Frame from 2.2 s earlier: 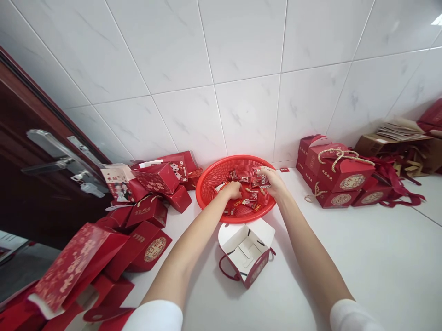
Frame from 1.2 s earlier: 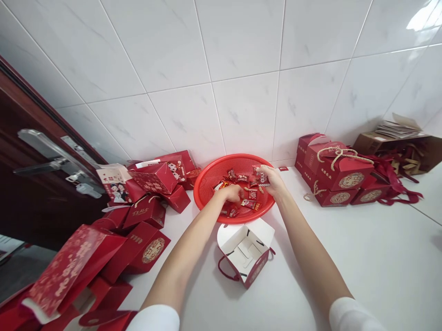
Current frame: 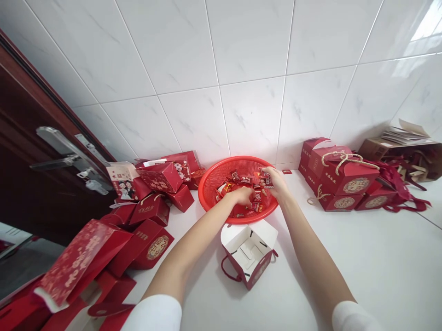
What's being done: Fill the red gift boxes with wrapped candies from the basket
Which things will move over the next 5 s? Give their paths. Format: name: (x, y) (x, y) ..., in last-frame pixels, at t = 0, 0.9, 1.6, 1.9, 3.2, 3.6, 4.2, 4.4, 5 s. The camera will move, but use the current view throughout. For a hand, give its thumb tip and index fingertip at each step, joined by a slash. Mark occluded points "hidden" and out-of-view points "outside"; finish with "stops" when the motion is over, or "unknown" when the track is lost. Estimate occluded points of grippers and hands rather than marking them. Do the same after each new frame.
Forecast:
red gift box with dark red cord handles: (249, 256) (249, 256) (250, 257) (249, 256) (249, 256) (256, 268) (266, 273) (264, 270) (258, 260)
handful of red wrapped candies: (266, 178) (258, 206) (247, 249) (245, 259) hidden hidden hidden hidden hidden
left hand: (250, 210)/(254, 202) (235, 251)/(237, 236) (224, 262)/(232, 229) (223, 264)/(231, 228) (233, 255)/(226, 241) (240, 271)/(235, 259) (266, 282)/(250, 267) (264, 277)/(248, 261) (257, 268)/(244, 249)
right hand: (261, 169)/(263, 171) (245, 204)/(249, 205) (226, 228)/(230, 232) (241, 218)/(242, 218) (259, 277)/(265, 275) (268, 274)/(271, 272) (266, 277)/(264, 249) (263, 266)/(269, 248) (269, 241)/(263, 234)

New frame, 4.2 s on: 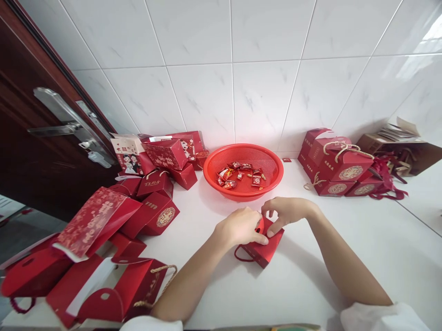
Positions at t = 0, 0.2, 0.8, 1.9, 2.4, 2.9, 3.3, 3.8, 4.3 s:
red gift box with dark red cord handles: (262, 243) (261, 240) (257, 232) (264, 228) (264, 233) (274, 217) (284, 223) (288, 217) (317, 222)
left hand: (267, 244)/(253, 232) (265, 241)/(252, 228) (259, 234)/(248, 219) (261, 226)/(259, 215) (252, 221)/(262, 203) (265, 195)/(267, 181) (285, 215)/(283, 183) (275, 214)/(277, 204) (302, 235)/(290, 185)
right hand: (267, 240)/(264, 221) (265, 231)/(269, 220) (271, 213)/(265, 208) (272, 214)/(279, 216) (270, 220)/(272, 218) (271, 206)/(274, 205) (276, 199)/(282, 202) (277, 196)/(283, 198) (313, 172)/(318, 178)

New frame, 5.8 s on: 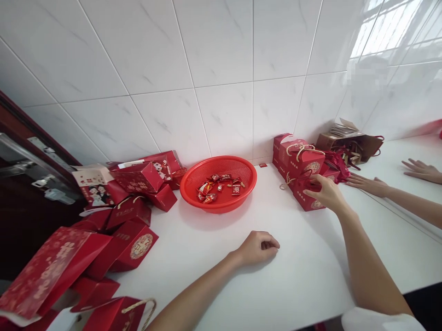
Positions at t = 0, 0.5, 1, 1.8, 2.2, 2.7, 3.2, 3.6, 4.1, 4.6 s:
red gift box with beige rope handles: (110, 317) (110, 317) (110, 317) outside (211, 250) (224, 248) (232, 252) (231, 251) (225, 253) (220, 249)
left hand: (275, 252)/(280, 252) (266, 234)/(275, 237) (107, 311)/(122, 279) (90, 306)/(114, 298) (206, 220)/(212, 228) (212, 222)/(216, 223) (220, 243)/(210, 243) (219, 236)/(217, 235) (213, 235)/(210, 234) (213, 233)/(205, 233)
right hand: (304, 190)/(306, 182) (307, 189)/(308, 183) (318, 178)/(322, 177) (294, 185)/(294, 189) (242, 230)/(233, 224) (237, 220)/(235, 221) (227, 227)/(233, 224) (231, 232)/(238, 228) (229, 248)/(228, 242) (226, 260)/(231, 262)

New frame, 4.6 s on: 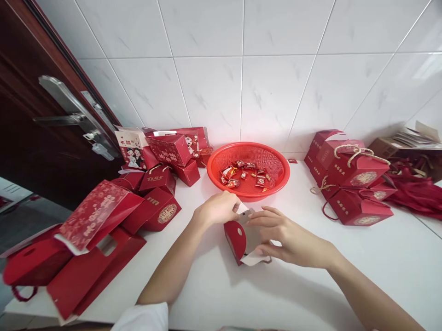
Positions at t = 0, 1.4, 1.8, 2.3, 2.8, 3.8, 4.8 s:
red gift box with beige rope handles: (244, 238) (254, 229) (257, 228) (255, 227) (256, 228) (252, 227) (252, 227)
left hand: (237, 219)/(230, 217) (237, 240)/(230, 220) (239, 242)/(233, 223) (240, 241)/(237, 229) (246, 221)/(239, 213) (231, 194)/(236, 186) (236, 190)/(233, 176)
right hand: (256, 254)/(258, 256) (270, 243)/(263, 226) (274, 243)/(266, 223) (275, 242)/(264, 220) (279, 216)/(274, 213) (260, 160)/(265, 171) (263, 158)/(267, 169)

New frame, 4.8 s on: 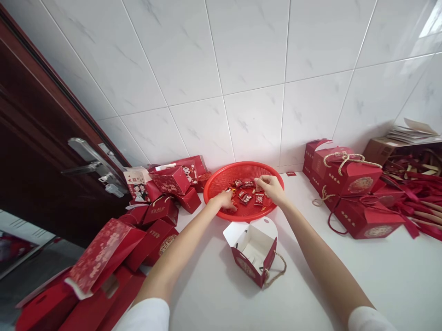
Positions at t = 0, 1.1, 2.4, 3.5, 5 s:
left hand: (236, 212)/(233, 197) (248, 202)/(253, 202) (241, 185)/(246, 184) (251, 194)/(253, 194) (241, 196)/(235, 193)

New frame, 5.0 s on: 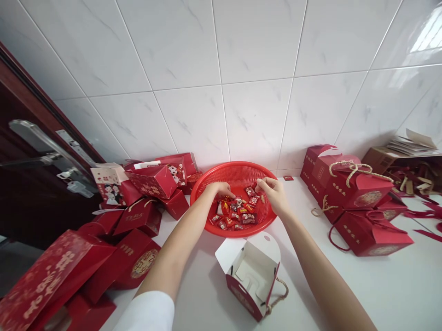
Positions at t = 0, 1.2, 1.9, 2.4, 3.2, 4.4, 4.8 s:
left hand: (236, 201)/(229, 198) (256, 227)/(263, 211) (238, 189)/(245, 185) (245, 199)/(253, 193) (244, 190)/(244, 192) (232, 210)/(235, 205) (229, 209)/(232, 205)

